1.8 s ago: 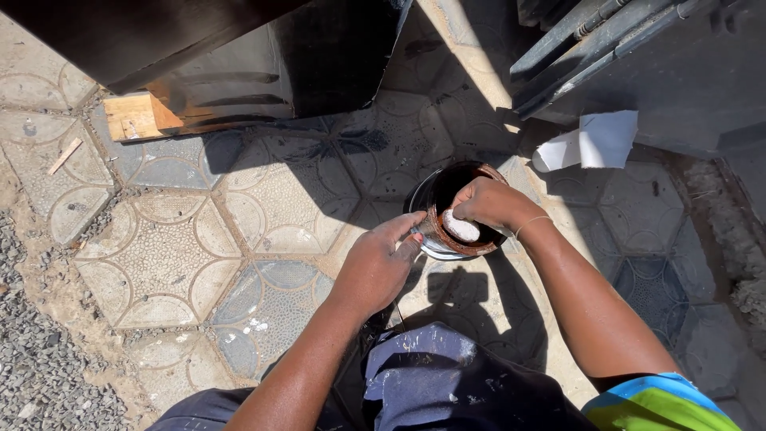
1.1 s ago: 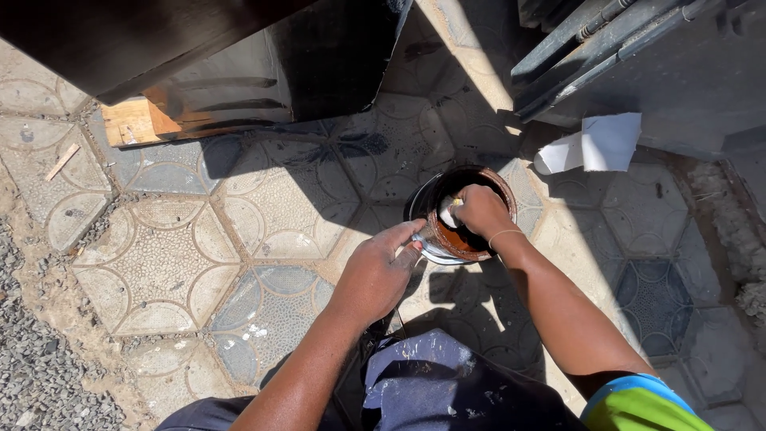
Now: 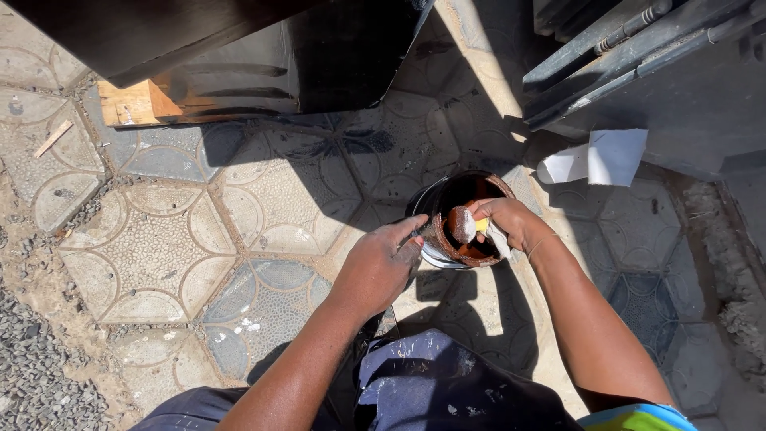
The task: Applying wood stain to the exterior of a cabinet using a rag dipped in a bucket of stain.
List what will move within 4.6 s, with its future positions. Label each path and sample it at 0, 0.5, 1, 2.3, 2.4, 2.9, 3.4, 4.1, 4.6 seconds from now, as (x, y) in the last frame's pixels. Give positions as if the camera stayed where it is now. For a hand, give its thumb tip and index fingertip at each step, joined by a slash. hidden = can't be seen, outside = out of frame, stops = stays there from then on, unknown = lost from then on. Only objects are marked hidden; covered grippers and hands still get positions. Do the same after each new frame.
stain-soaked white rag pad with yellow sponge: (470, 225) (473, 232) (474, 225) (332, 16) outside outside (187, 84) outside (58, 125)
left hand: (412, 236)/(421, 214) (412, 238)/(419, 215) (408, 231)/(411, 219) (563, 221)/(549, 153) (527, 208)/(517, 148) (576, 215)/(557, 154) (558, 249)/(544, 178) (562, 229)/(558, 170) (568, 253)/(557, 193)
right hand: (471, 219)/(466, 218) (467, 226)/(465, 226) (468, 218)/(474, 221) (341, 21)/outside outside outside (197, 113)/(177, 86) outside (95, 154)/(64, 127)

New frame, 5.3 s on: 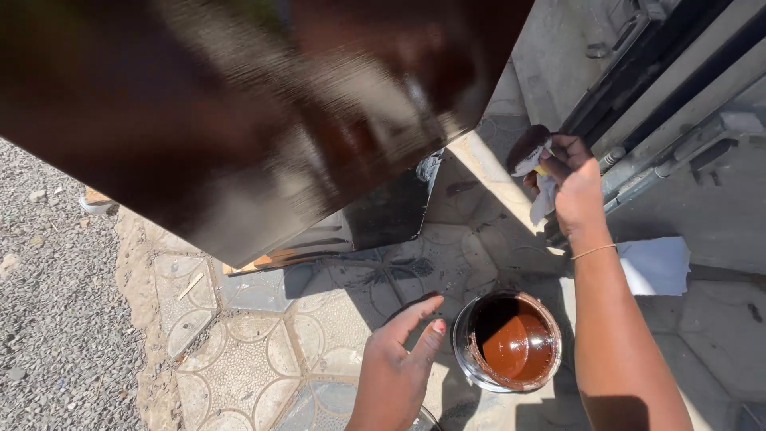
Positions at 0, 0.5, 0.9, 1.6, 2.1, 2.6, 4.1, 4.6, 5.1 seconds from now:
stain-soaked white rag pad with yellow sponge: (533, 157) (499, 342) (498, 343) (506, 357) (515, 343) (397, 204) (369, 172) (332, 191) (498, 95)
left hand: (442, 323)/(442, 301) (462, 378)/(468, 354) (453, 364)/(458, 343) (449, 362)/(457, 341) (441, 346)/(444, 332) (553, 338)/(540, 283) (470, 335)/(466, 290) (465, 353)/(461, 305) (476, 345)/(476, 302)
right hand: (539, 156)/(538, 153) (500, 338)/(503, 334) (505, 343)/(516, 350) (504, 351)/(497, 351) (505, 333)/(508, 336) (418, 222)/(419, 208) (371, 175)/(377, 169) (348, 203)/(352, 188) (508, 96)/(517, 92)

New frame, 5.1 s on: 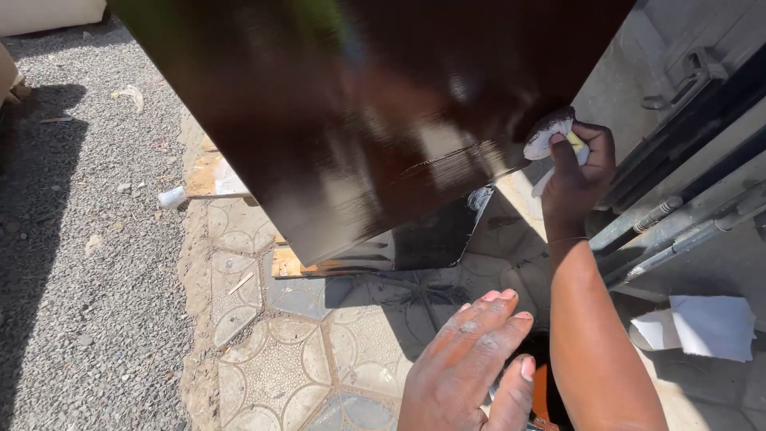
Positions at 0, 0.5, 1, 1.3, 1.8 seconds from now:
stain-soaked white rag pad with yellow sponge: (553, 136) (239, 278) (610, 102) (489, 136) (307, 230)
left hand: (523, 357)/(525, 318) (502, 373)/(505, 330) (465, 359)/(469, 320) (380, 377)/(385, 341) outside/(210, 429)
right hand: (563, 138)/(573, 135) (249, 294)/(247, 277) (611, 107)/(623, 98) (491, 141)/(500, 136) (312, 265)/(287, 256)

